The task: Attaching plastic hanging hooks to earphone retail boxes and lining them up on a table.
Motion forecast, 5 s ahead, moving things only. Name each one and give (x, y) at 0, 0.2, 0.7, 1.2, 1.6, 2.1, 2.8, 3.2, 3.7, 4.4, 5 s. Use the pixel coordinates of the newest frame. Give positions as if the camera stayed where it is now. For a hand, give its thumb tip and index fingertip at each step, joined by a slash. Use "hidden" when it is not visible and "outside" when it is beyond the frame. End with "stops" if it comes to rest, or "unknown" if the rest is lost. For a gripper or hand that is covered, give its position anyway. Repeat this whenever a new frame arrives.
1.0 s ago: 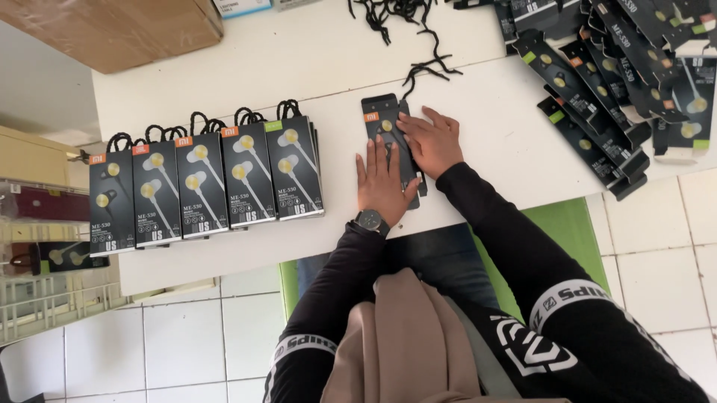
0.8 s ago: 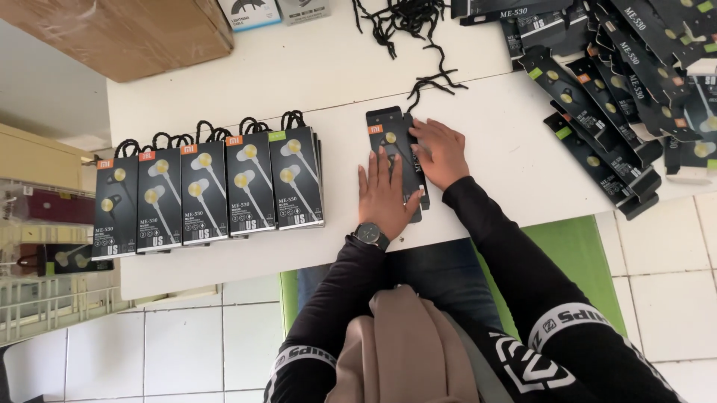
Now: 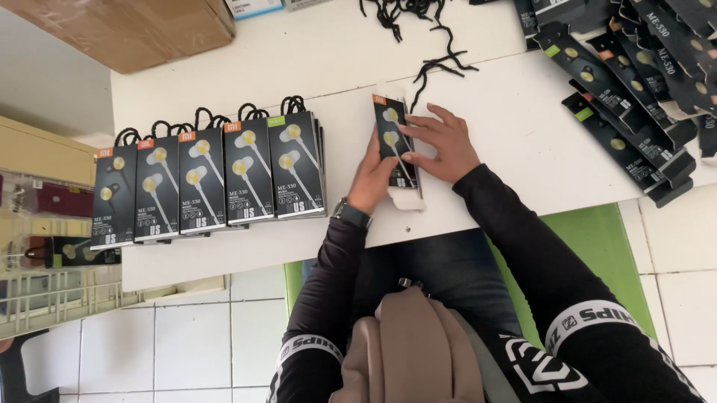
flattened black earphone box with orange logo: (395, 147) (394, 152) (394, 149) (396, 145) (386, 137) (386, 130) (385, 132) (386, 132) (385, 130) (387, 150) (390, 147)
left hand: (395, 155)/(379, 115) (392, 173)/(374, 130) (426, 184)/(393, 140) (427, 176)/(391, 133) (383, 141)/(367, 107) (424, 170)/(384, 130) (424, 171)/(386, 135) (424, 171)/(386, 135) (426, 172)/(382, 126) (418, 182)/(380, 140) (425, 188)/(385, 142)
right hand: (404, 154)/(402, 128) (399, 160)/(402, 135) (403, 129)/(396, 108) (421, 116)/(417, 110) (390, 147)/(389, 115) (395, 142)/(398, 116) (394, 122)/(419, 108) (390, 93)/(415, 88) (410, 116)/(408, 109) (393, 156)/(396, 143) (395, 125)/(418, 112)

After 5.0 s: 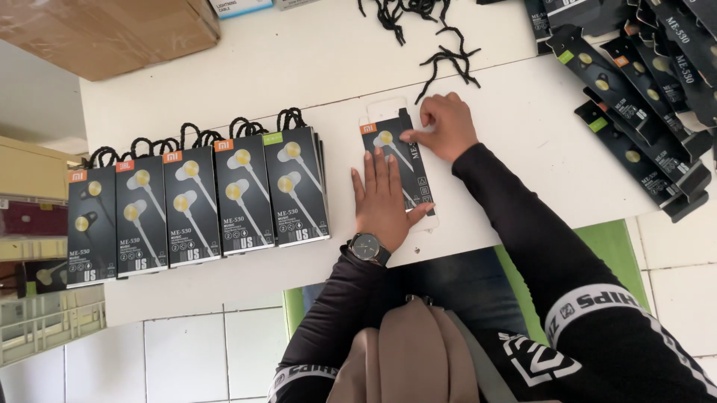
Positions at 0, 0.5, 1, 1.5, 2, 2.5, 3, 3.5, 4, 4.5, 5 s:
flattened black earphone box with orange logo: (397, 163) (397, 164) (396, 165) (402, 167) (405, 165) (401, 163) (403, 169) (402, 156) (405, 173) (412, 164) (416, 144)
left hand: (435, 208)/(392, 159) (435, 208)/(391, 158) (433, 204)/(392, 159) (398, 160)/(377, 136) (392, 157)/(381, 140) (376, 150)/(373, 141) (387, 153)/(397, 162) (387, 151)/(393, 142) (388, 153)/(390, 143) (394, 156)/(395, 160) (396, 155)/(391, 174)
right hand: (401, 139)/(426, 125) (402, 103)/(422, 104) (417, 136)/(414, 126) (433, 141)/(426, 136) (423, 143)/(423, 137) (423, 148)/(427, 133) (409, 160)/(416, 124) (421, 150)/(431, 149) (421, 152)/(427, 149) (439, 134)/(441, 142) (421, 152)/(428, 147)

